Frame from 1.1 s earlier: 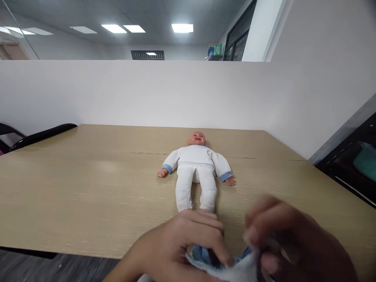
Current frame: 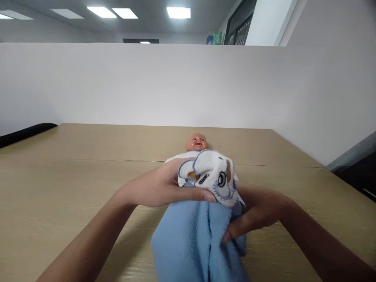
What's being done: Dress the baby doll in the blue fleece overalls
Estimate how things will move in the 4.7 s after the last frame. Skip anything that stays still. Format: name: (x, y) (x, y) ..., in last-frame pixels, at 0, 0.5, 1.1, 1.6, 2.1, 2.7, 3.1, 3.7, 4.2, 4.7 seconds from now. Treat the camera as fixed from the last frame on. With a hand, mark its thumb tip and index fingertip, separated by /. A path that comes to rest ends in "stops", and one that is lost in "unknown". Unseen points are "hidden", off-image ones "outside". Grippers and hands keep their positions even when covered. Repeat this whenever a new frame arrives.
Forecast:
blue fleece overalls: (203, 223) (199, 222) (208, 218) (207, 213) (210, 229) (197, 259) (196, 236) (192, 257) (191, 249) (194, 229)
left hand: (216, 204)/(218, 188) (188, 218)/(198, 208) (190, 217)/(193, 221) (173, 258)/(186, 236) (187, 266)/(200, 246) (190, 269)/(188, 250) (187, 231)/(188, 230) (180, 269)/(183, 234) (181, 263)/(184, 242) (176, 235)/(176, 217)
right hand: (230, 249)/(203, 210) (219, 232)/(207, 216) (221, 211)/(202, 201) (229, 231)/(204, 211) outside/(204, 212) (209, 273)/(207, 260) (201, 237)/(198, 228) (206, 266)/(199, 246) (202, 265)/(195, 236) (205, 245)/(201, 239)

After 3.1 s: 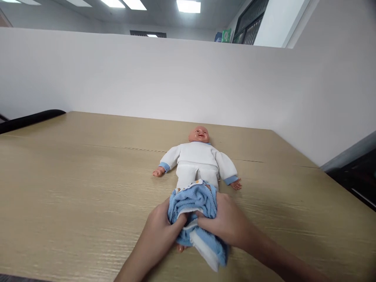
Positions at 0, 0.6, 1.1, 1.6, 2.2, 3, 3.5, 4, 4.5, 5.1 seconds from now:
blue fleece overalls: (196, 213) (191, 228) (190, 225) (195, 208) (201, 207) (204, 217) (208, 216) (210, 216) (210, 219) (217, 221)
left hand: (188, 208)/(188, 209) (181, 237)/(184, 213) (181, 236)/(184, 220) (179, 210)/(178, 197) (183, 211)/(177, 173) (210, 214)/(207, 199) (220, 206)/(211, 198) (216, 206)/(213, 199) (210, 212)/(217, 208) (203, 226)/(217, 216)
right hand: (200, 214)/(198, 207) (204, 235)/(198, 219) (200, 236)/(195, 215) (203, 220)/(200, 215) (218, 218)/(211, 196) (224, 213)/(211, 194) (230, 221)/(220, 213) (232, 235)/(220, 227) (227, 228)/(211, 215) (233, 217)/(221, 222)

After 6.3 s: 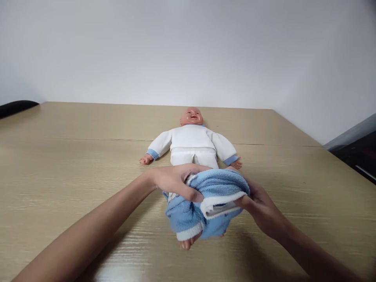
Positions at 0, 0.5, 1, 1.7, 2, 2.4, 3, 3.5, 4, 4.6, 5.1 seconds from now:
blue fleece overalls: (207, 200) (213, 229) (211, 230) (201, 224) (200, 222) (201, 211) (197, 205) (197, 198) (197, 200) (195, 195) (194, 187)
left hand: (198, 209)/(223, 184) (209, 235)/(217, 209) (205, 232)/(208, 204) (207, 223)/(210, 199) (204, 220)/(212, 192) (207, 219)/(206, 194) (179, 201)/(180, 189) (175, 194)/(177, 183) (175, 179)/(183, 170) (173, 174)/(179, 169) (173, 159)/(176, 155)
right hand: (229, 193)/(219, 182) (213, 244)/(217, 215) (227, 246)/(226, 235) (227, 223)/(221, 219) (222, 219)/(232, 200) (226, 218)/(221, 202) (228, 193)/(224, 191) (222, 177)/(223, 180) (220, 180)/(219, 189) (221, 179)/(219, 176) (215, 166)/(211, 162)

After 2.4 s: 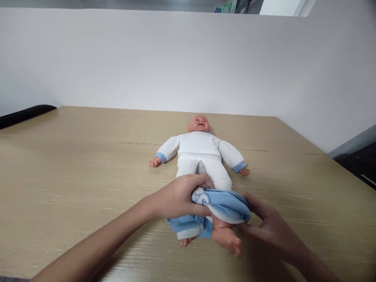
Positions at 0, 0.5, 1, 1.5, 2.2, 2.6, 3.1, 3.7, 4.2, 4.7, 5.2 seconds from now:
blue fleece overalls: (209, 211) (205, 205) (205, 200) (204, 201) (202, 196) (201, 189) (203, 194) (201, 182) (198, 186) stops
left hand: (216, 218)/(213, 195) (189, 201)/(189, 190) (185, 194)/(185, 185) (184, 180)/(190, 173) (183, 176)/(187, 172) (182, 162)/(184, 159) (183, 175)/(185, 165) (194, 148)/(187, 154) (179, 156)/(179, 161) (184, 155)/(182, 159) unknown
right hand: (233, 219)/(227, 204) (235, 195)/(230, 194) (228, 181)/(229, 184) (226, 183)/(225, 192) (228, 182)/(225, 179) (222, 170)/(217, 166) (222, 174)/(221, 173) (220, 157)/(218, 159) (221, 158)/(215, 159) (215, 160)/(217, 164) (224, 153)/(215, 159)

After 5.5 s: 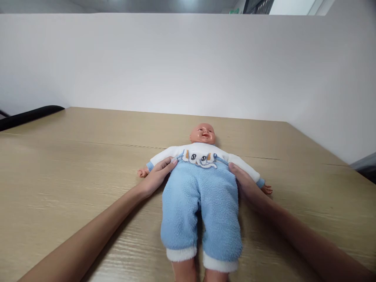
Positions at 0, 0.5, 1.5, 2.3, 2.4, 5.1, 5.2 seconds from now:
left hand: (178, 161)/(180, 168) (175, 165)/(179, 166) (175, 157)/(177, 161) (174, 158)/(174, 160) (174, 159)/(173, 161) unknown
right hand: (231, 163)/(225, 168) (230, 167)/(225, 166) (229, 162)/(228, 166) (171, 156)/(164, 156) (167, 157)/(163, 158) (185, 153)/(188, 153) (185, 153)/(189, 153)

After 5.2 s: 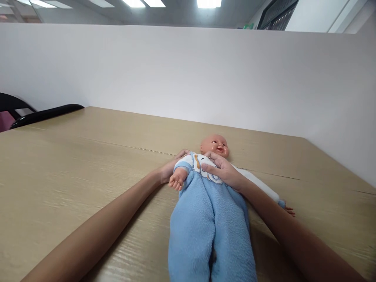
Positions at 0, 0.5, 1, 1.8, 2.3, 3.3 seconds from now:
right hand: (200, 165)/(203, 165) (203, 163)/(207, 163) (204, 162)/(207, 162) (219, 171)/(222, 174) (248, 185)/(250, 185) (271, 187)/(276, 176)

